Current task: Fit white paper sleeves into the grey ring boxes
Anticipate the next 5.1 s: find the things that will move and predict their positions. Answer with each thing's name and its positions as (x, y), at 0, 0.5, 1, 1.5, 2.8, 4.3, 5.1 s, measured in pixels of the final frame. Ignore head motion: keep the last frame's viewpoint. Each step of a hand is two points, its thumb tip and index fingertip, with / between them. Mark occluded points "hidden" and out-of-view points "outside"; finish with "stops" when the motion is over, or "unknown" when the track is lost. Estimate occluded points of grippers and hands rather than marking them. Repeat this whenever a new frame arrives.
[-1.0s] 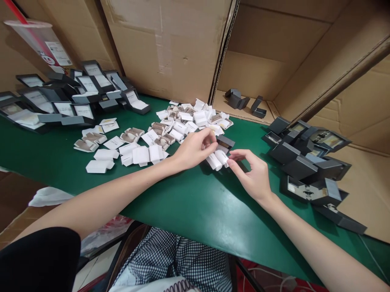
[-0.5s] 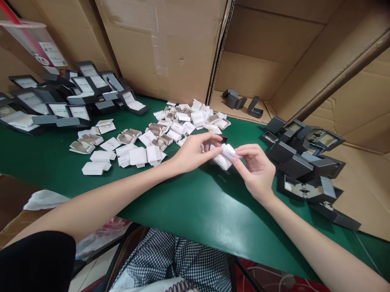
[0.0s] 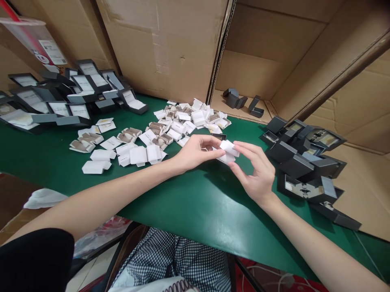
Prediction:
white paper sleeve: (229, 148) (229, 149) (228, 150) (233, 149) (226, 160) (228, 162) (223, 158)
left hand: (228, 154)/(226, 149) (231, 152)/(225, 146) (231, 152)/(230, 150) (218, 144)/(211, 123) (221, 173)/(230, 138) (222, 172)/(232, 138) (222, 170)/(231, 136)
right hand: (231, 161)/(234, 148) (228, 163)/(232, 151) (230, 164)/(228, 158) (234, 159)/(234, 155) (226, 166)/(220, 158) (229, 169)/(222, 162) (228, 166)/(223, 156)

